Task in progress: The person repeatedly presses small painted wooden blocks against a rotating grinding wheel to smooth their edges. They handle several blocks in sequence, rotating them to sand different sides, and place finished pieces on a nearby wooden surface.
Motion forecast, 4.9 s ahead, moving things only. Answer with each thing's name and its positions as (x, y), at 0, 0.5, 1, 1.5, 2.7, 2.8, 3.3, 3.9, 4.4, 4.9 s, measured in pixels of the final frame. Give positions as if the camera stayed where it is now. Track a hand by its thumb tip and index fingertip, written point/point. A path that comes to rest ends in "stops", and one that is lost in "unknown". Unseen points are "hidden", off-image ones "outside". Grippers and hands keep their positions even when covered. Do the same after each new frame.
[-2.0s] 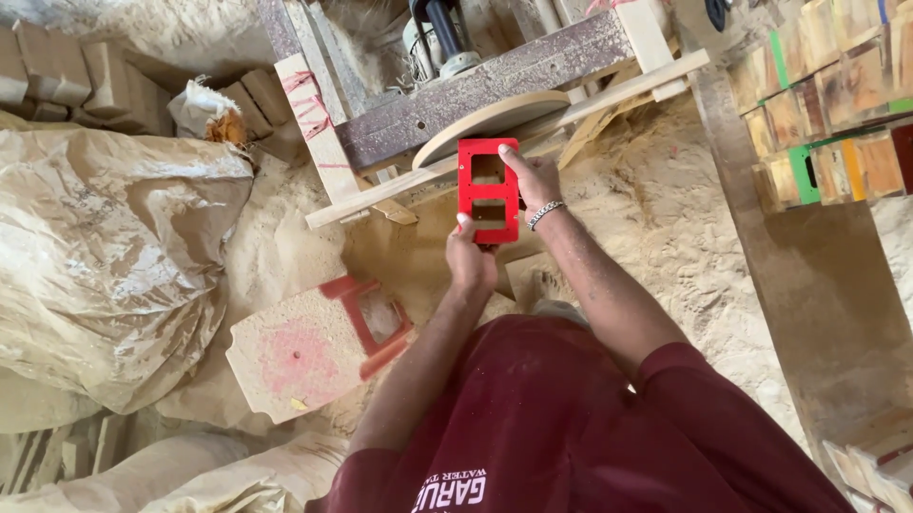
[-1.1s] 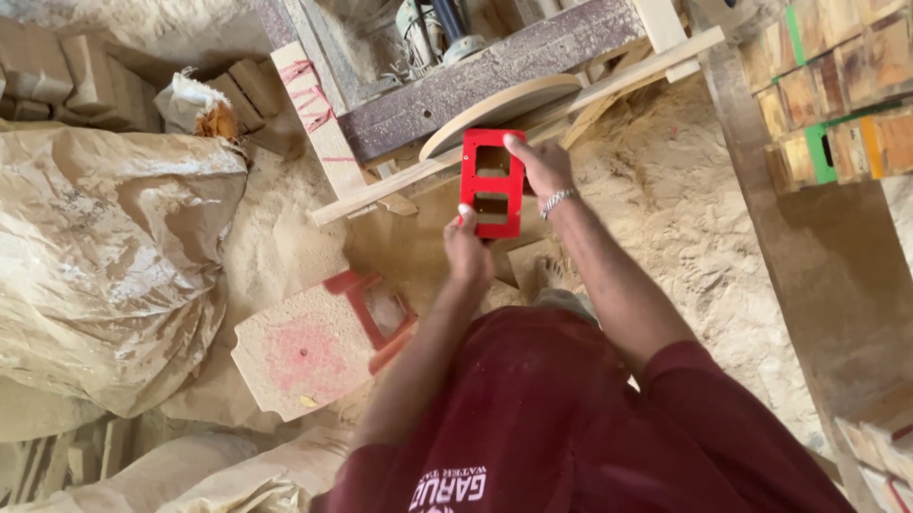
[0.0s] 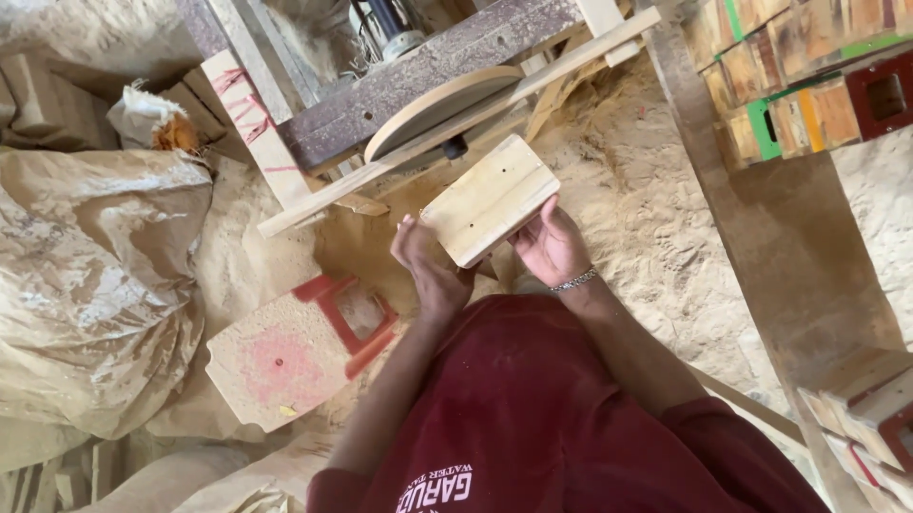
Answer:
bright red-faced wooden block: (489, 201) (457, 143) (446, 131) (520, 132) (760, 349) (765, 390) outside outside stops
dark red-faced wooden block: (880, 97) (880, 97) (880, 97) (880, 97) (880, 97) (880, 97) (880, 97) (880, 97) outside (667, 343)
left hand: (479, 244)/(434, 222) (442, 171)/(450, 163) (429, 146)/(441, 149) (502, 144)/(513, 142) (687, 339)/(677, 335) (687, 369)/(680, 357) outside outside outside/(813, 476) (615, 358)/(601, 321)
right hand: (556, 195)/(519, 184) (505, 130)/(481, 138) (480, 116)/(471, 128) (563, 117)/(550, 129) (757, 380)/(740, 354) (761, 407)/(748, 387) outside (894, 475)/outside (866, 306)/(904, 306) (605, 350)/(618, 360)

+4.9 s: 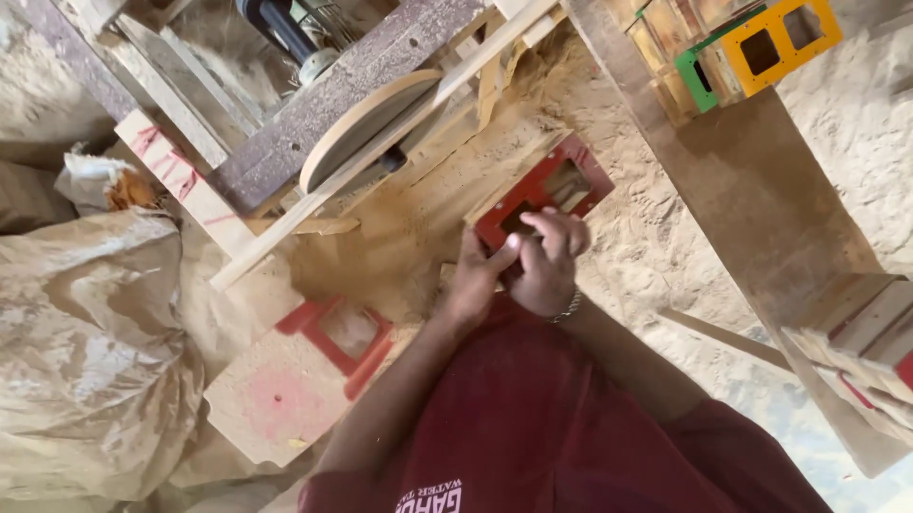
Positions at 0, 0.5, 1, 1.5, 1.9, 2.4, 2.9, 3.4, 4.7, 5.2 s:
dark red-faced wooden block: (542, 200) (428, 243) (338, 190) (363, 202) (420, 173) (484, 113) (488, 189) (423, 216) (447, 158) (468, 105)
left hand: (518, 240)/(503, 213) (383, 268)/(384, 247) (292, 221)/(319, 216) (324, 232)/(337, 242) (380, 199)/(390, 212) (448, 129)/(458, 141) (463, 243)/(429, 205) (389, 226)/(395, 215) (412, 165)/(410, 171) (438, 117)/(440, 127)
right hand: (502, 235)/(517, 239) (462, 224)/(452, 217) (367, 162)/(379, 168) (393, 172)/(398, 199) (450, 145)/(449, 150) (518, 81)/(507, 113) (517, 183)/(516, 141) (425, 198)/(422, 192) (446, 134)/(453, 138) (470, 83)/(466, 101)

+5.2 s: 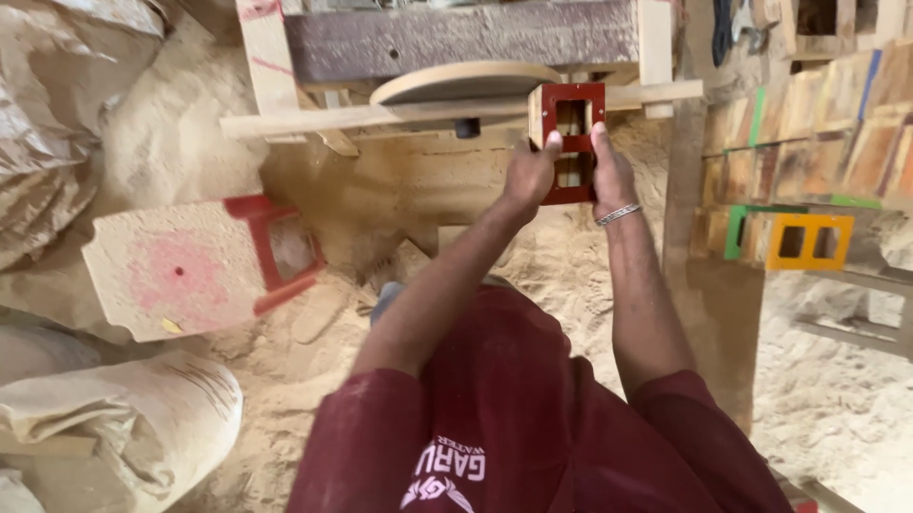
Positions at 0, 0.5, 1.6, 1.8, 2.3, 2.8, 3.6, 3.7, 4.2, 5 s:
dark red-faced wooden block: (569, 143) (549, 199) (523, 226) (503, 257) (460, 213) (431, 155) (455, 162) (474, 161) (577, 145) (465, 183)
left hand: (560, 146)/(547, 153) (536, 200)/(519, 200) (505, 237)/(488, 212) (480, 260)/(465, 234) (412, 219)/(425, 211) (386, 160)/(411, 168) (414, 176)/(419, 190) (437, 168)/(442, 185) (538, 157)/(541, 168) (444, 180)/(458, 182)
right hand: (602, 131)/(579, 142) (588, 172)/(554, 163) (562, 201)/(520, 202) (521, 252)/(511, 230) (516, 198)/(492, 202) (479, 143)/(464, 174) (500, 144)/(484, 171) (526, 141)/(506, 167) (638, 131)/(609, 146) (488, 169)/(468, 192)

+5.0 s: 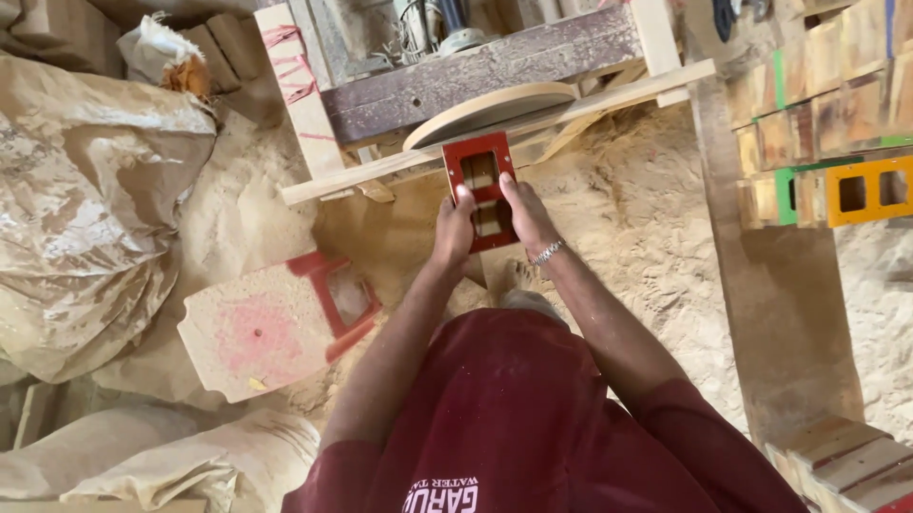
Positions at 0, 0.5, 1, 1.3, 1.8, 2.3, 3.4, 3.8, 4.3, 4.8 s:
dark red-faced wooden block: (484, 192) (478, 190) (548, 162) (572, 139) (528, 186) (498, 144) (477, 226) (500, 243) (433, 230) (388, 119)
left hand: (464, 192)/(478, 192) (460, 184)/(470, 193) (527, 162)/(530, 172) (555, 133)/(556, 153) (477, 179)/(491, 168) (450, 150)/(468, 143) (471, 260)/(480, 256) (487, 239)/(487, 223) (416, 249)/(395, 203) (357, 143)/(373, 131)
right hand: (505, 177)/(487, 201) (499, 169)/(503, 201) (570, 142)/(555, 164) (597, 117)/(578, 132) (584, 160)/(573, 156) (538, 119)/(522, 136) (529, 227)/(493, 232) (540, 244)/(538, 230) (444, 230)/(448, 191) (407, 68)/(400, 80)

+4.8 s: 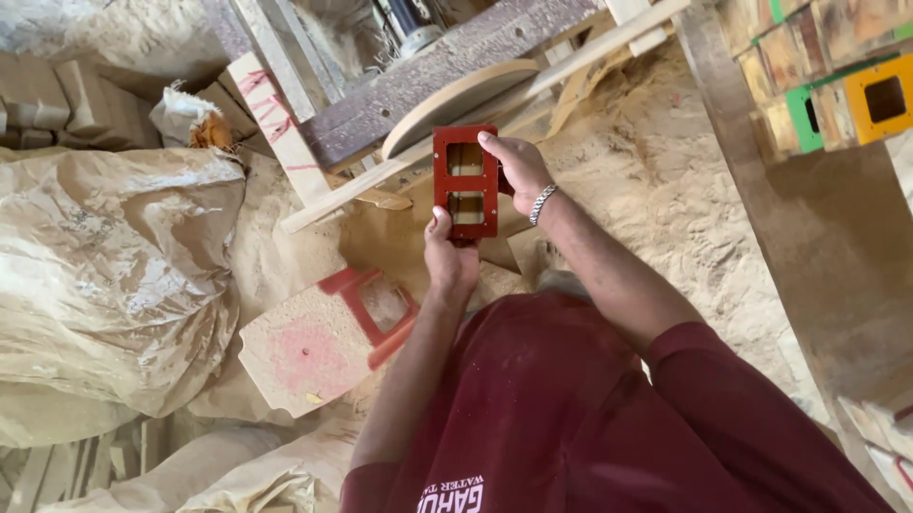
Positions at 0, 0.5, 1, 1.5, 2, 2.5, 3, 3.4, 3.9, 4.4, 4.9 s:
dark red-faced wooden block: (465, 182) (471, 173) (438, 195) (458, 242) (517, 172) (505, 177) (520, 165) (505, 180) (518, 201) (510, 168) (484, 166)
left hand: (435, 207)/(450, 194) (442, 195)/(466, 193) (405, 203)/(402, 198) (433, 251)/(399, 212) (470, 183)/(492, 172) (461, 169)/(480, 164) (477, 169)/(488, 162) (472, 148)/(492, 150) (501, 209)/(510, 214) (478, 192)/(500, 184) (445, 168)/(461, 172)
right hand: (486, 136)/(477, 145) (494, 127)/(521, 142) (478, 174)/(477, 171) (492, 226)/(498, 202) (556, 149)/(544, 155) (547, 157)/(531, 169) (555, 134)/(551, 161) (551, 183)/(542, 187) (549, 160)/(533, 166) (529, 125)/(538, 144) (526, 143)/(523, 167)

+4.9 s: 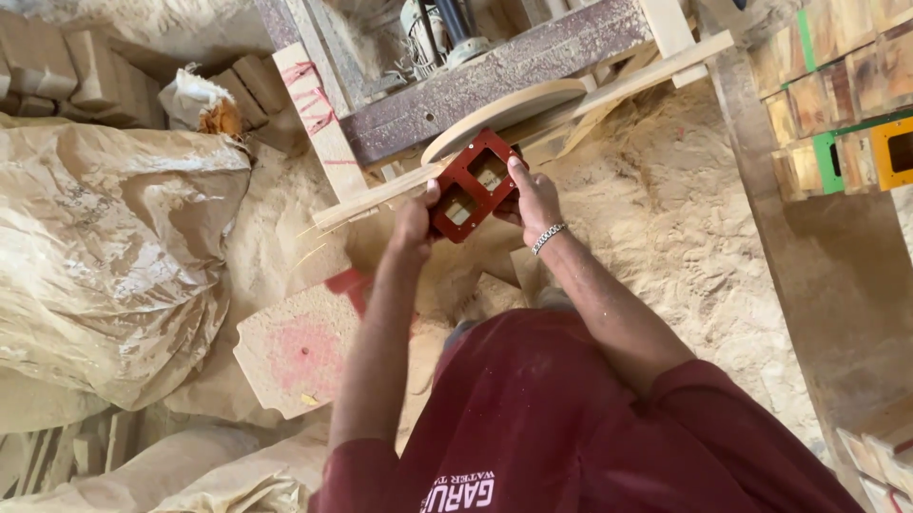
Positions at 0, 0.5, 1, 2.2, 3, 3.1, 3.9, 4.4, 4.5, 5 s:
dark red-faced wooden block: (474, 185) (469, 190) (539, 206) outside outside outside hidden hidden hidden hidden
yellow-faced wooden block: (896, 152) (896, 152) (896, 152) (896, 152) outside outside (362, 244) (301, 171) (297, 180) (319, 176)
left hand: (433, 186)/(448, 190) (439, 208)/(449, 203) (513, 246)/(503, 217) (520, 337)/(514, 317) (545, 316)/(535, 300) (563, 319)/(552, 300) (357, 255)/(363, 239) (294, 200)/(329, 197) (290, 201)/(325, 198) (311, 201)/(337, 211)
right hand: (514, 162)/(511, 185) (490, 146)/(508, 174) (569, 185)/(543, 174) outside (787, 294)/(826, 296) (719, 310)/(774, 298) (432, 210)/(427, 220) (369, 152)/(376, 184) (362, 156)/(371, 186) (395, 159)/(405, 194)

